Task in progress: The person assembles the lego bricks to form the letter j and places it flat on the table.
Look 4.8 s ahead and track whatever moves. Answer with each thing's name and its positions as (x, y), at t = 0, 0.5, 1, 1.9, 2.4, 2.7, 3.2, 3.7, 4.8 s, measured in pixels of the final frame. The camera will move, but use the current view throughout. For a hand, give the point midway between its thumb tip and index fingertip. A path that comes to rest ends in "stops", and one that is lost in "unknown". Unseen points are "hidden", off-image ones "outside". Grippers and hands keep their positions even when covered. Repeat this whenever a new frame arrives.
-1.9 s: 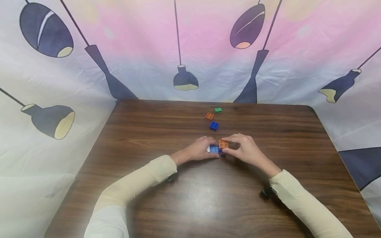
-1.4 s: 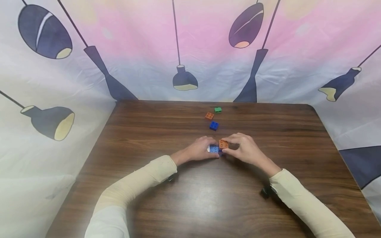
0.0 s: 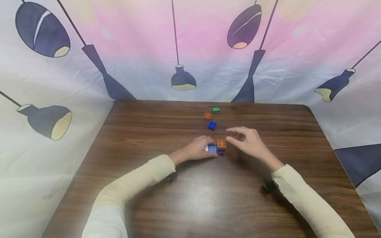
dark blue square lego brick: (212, 125) (212, 125) (212, 125) (212, 125) (212, 125) (214, 125) (216, 125) (219, 125) (223, 134)
right hand: (222, 135) (219, 128) (214, 126) (209, 125) (209, 126) (210, 125) (212, 125) (215, 125) (219, 135)

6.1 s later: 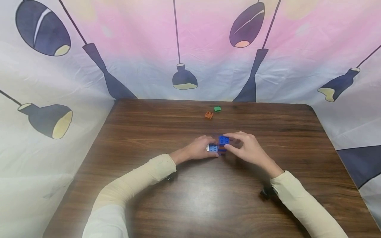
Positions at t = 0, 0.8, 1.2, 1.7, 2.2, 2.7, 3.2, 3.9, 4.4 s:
right hand: (220, 141) (219, 141) (219, 141) (219, 141) (219, 142) (219, 142) (223, 141) (221, 127) (217, 117)

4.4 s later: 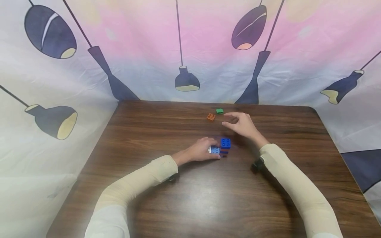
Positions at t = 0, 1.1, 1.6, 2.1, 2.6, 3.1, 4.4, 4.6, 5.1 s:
orange square lego brick: (211, 117) (211, 117) (211, 117) (211, 118) (218, 119) (225, 119) (229, 131) (229, 136) (227, 139)
right hand: (219, 119) (209, 116) (206, 117) (207, 117) (214, 118) (220, 119) (226, 131) (225, 135) (223, 140)

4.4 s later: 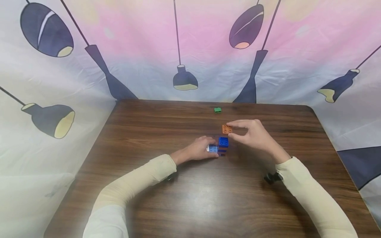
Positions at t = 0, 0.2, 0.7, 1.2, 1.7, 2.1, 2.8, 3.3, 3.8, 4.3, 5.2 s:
orange square lego brick: hidden hidden hidden hidden hidden hidden hidden hidden hidden (222, 144) (222, 134)
dark blue square lego brick: (223, 141) (223, 141) (223, 141) (223, 141) (223, 141) (223, 141) hidden hidden hidden (221, 140) (223, 129)
orange square lego brick: (227, 129) (226, 134) (225, 137) (225, 138) (224, 138) (224, 138) (225, 138) (224, 138) (224, 139) (224, 133) (223, 124)
left hand: (214, 151) (214, 151) (214, 151) (214, 151) (214, 151) (214, 151) (214, 151) (211, 150) (204, 150) (203, 147) (204, 143)
right hand: (223, 129) (222, 134) (221, 138) (220, 140) (220, 141) (220, 140) (221, 142) (220, 143) (221, 143) (221, 137) (220, 126)

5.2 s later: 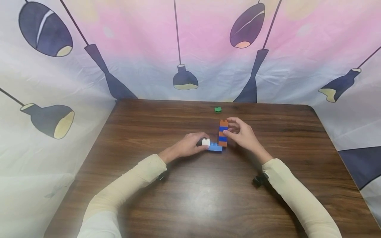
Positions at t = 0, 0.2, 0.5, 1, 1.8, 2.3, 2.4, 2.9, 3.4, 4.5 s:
right hand: (220, 126) (220, 125) (219, 126) (219, 126) (218, 126) (218, 126) (218, 126) (219, 123) (220, 111) (217, 114)

